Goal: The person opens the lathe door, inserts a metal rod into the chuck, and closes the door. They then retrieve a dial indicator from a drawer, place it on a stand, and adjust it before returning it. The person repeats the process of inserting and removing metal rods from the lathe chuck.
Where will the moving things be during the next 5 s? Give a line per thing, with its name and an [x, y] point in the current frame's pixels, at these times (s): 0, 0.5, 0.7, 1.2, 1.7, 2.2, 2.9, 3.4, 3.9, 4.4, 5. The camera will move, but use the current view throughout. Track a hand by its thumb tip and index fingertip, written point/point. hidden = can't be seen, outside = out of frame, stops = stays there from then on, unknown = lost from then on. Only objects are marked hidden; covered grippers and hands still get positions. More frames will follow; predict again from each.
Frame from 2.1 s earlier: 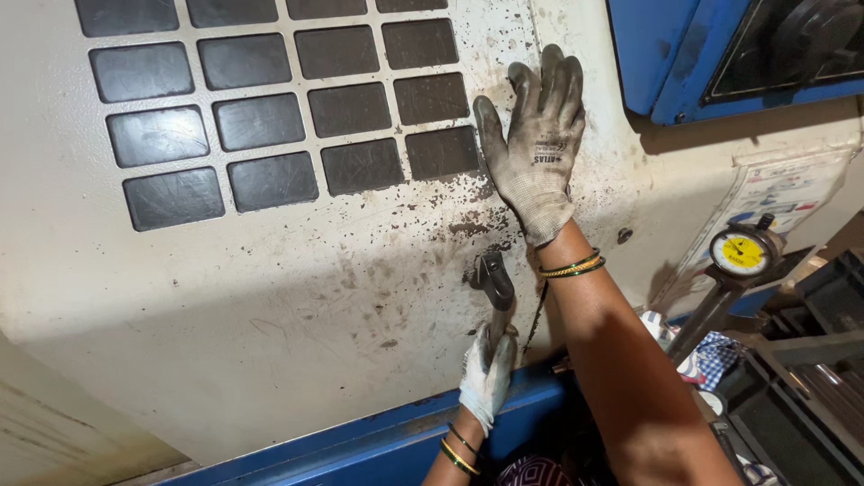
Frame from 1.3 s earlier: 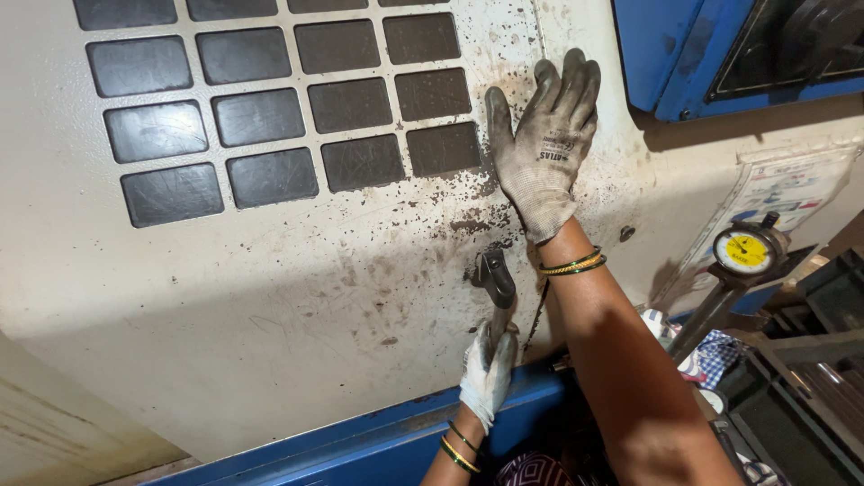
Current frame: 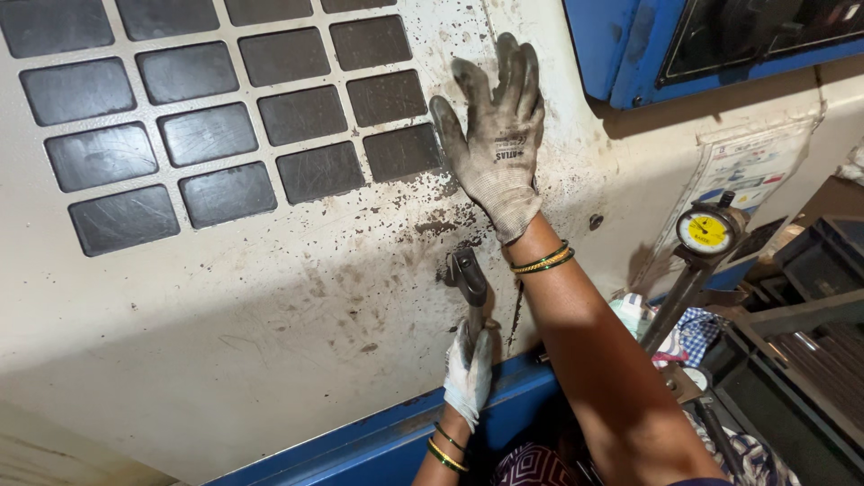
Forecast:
right hand: [437, 102]/[463, 62] [439, 102]/[464, 58] [439, 104]/[456, 69] [444, 105]/[470, 80] [440, 104]/[459, 59] [446, 109]/[489, 72] [445, 109]/[469, 69] [451, 102]/[494, 59] [450, 98]/[517, 51] [449, 103]/[487, 66] [449, 102]/[487, 60]

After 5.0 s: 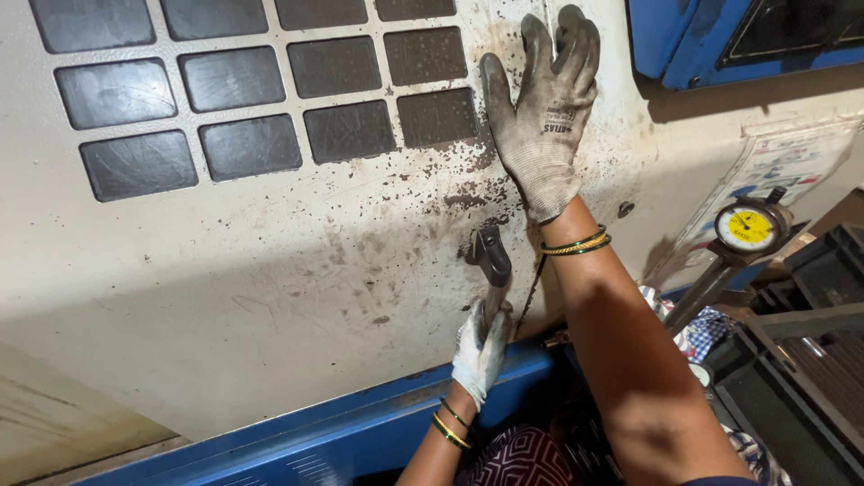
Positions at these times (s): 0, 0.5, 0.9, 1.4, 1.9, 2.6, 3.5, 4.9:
left hand: [505, 317]/[507, 310] [506, 316]/[506, 311] [506, 316]/[508, 310] [507, 313]/[506, 304] [506, 310]/[504, 308] [503, 312]/[495, 295] [498, 309]/[490, 290] [495, 304]/[489, 285]
right hand: [488, 66]/[533, 23] [500, 62]/[570, 26] [502, 67]/[570, 29] [496, 58]/[568, 24] [481, 74]/[539, 24] [458, 261]/[458, 262] [451, 248]/[456, 251] [452, 241]/[458, 254]

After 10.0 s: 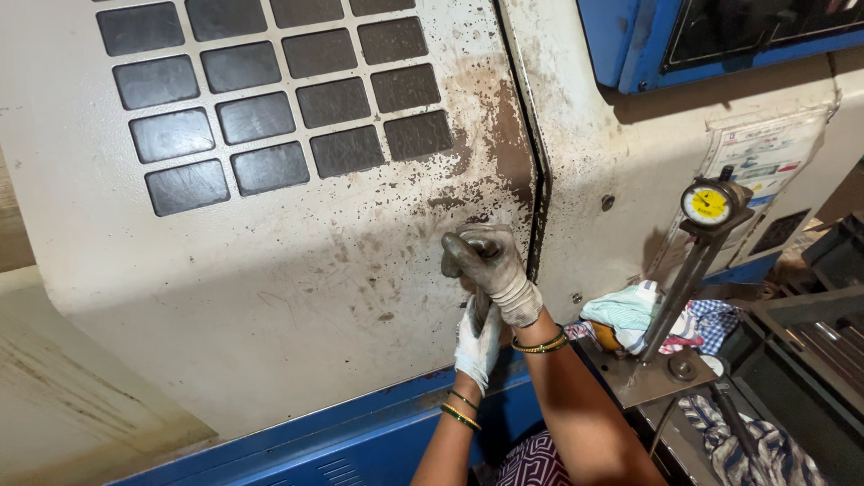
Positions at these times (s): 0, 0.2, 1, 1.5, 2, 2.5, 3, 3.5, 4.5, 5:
cream sliding lathe door with window grid: [315, 182] [312, 184] [309, 190] [310, 188] [310, 188] [311, 186] [313, 184] [314, 185] [310, 183] [256, 192]
left hand: [498, 306]/[491, 286] [497, 307]/[488, 284] [496, 317]/[484, 296] [498, 316]/[489, 294] [498, 317]/[489, 295] [494, 326]/[471, 304] [497, 330]/[476, 311] [498, 332]/[480, 322] [489, 333]/[476, 319] [452, 327]/[434, 326]
right hand: [445, 239]/[455, 258] [446, 243]/[455, 263] [405, 211]/[416, 151] [410, 207]/[427, 144] [411, 205]/[429, 146] [411, 203]/[429, 143] [414, 203]/[430, 144] [415, 204]/[433, 146] [467, 227]/[481, 177] [565, 276]/[587, 241]

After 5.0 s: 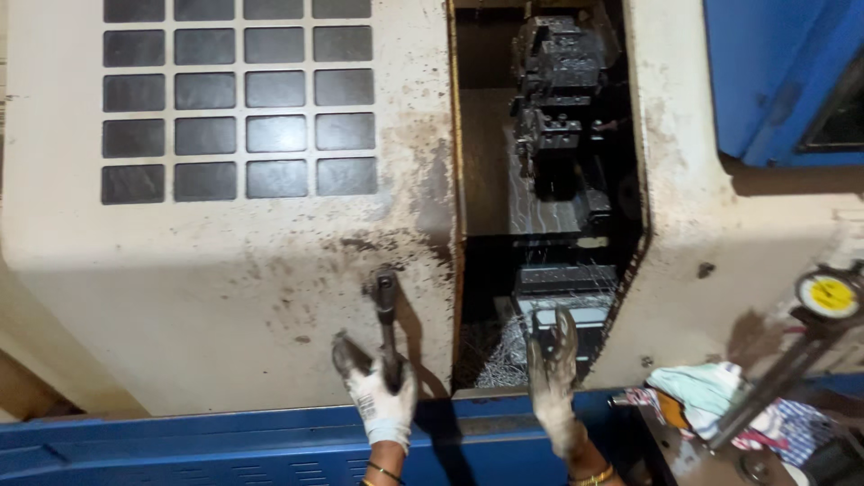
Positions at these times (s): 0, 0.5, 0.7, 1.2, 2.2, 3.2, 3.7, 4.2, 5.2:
cream sliding lathe door with window grid: [240, 203] [162, 222] [147, 228] [151, 233] [151, 234] [151, 234] [151, 234] hidden hidden
metal rod with machined end: hidden [512, 205] [512, 205] [496, 209] [538, 207] [610, 340] [781, 398] outside outside
left hand: [408, 362]/[392, 357] [342, 367]/[337, 365] [335, 372]/[330, 370] [341, 367]/[330, 377] [351, 372]/[336, 383] [378, 363]/[330, 368] [622, 441]/[630, 440] outside outside
right hand: [535, 337]/[564, 307] [531, 363]/[557, 330] [584, 357]/[580, 301] [502, 213]/[493, 212] [562, 202]/[551, 202] [573, 349]/[582, 327] [711, 417]/[721, 388] outside outside

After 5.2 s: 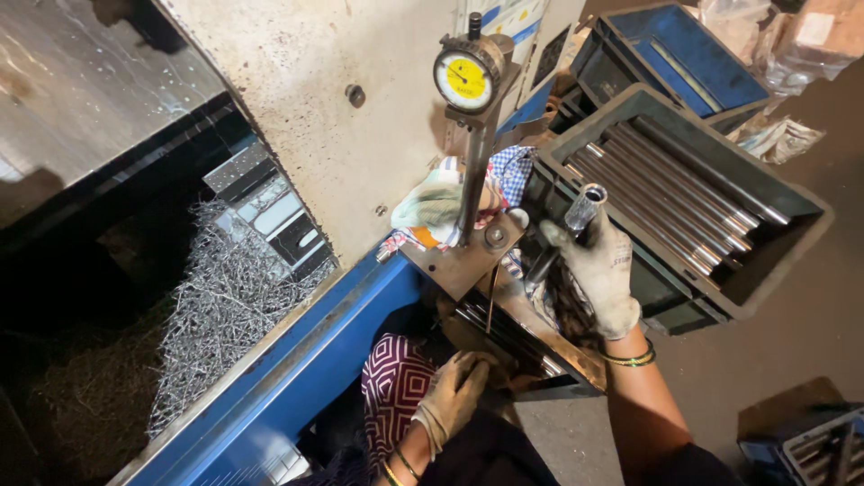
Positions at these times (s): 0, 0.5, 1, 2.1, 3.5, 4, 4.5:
metal rod with machined end: [564, 236] [569, 239] [548, 255] [519, 293] [520, 294] [530, 291] [530, 291]
left hand: [484, 365]/[492, 360] [459, 371]/[468, 368] [481, 369]/[489, 363] [496, 340]/[491, 313] [507, 351]/[504, 326] stops
right hand: [547, 226]/[569, 207] [536, 223]/[568, 209] [520, 244]/[541, 226] [497, 298]/[516, 271] [514, 302]/[534, 261] [558, 265]/[572, 250] [529, 256]/[547, 250]

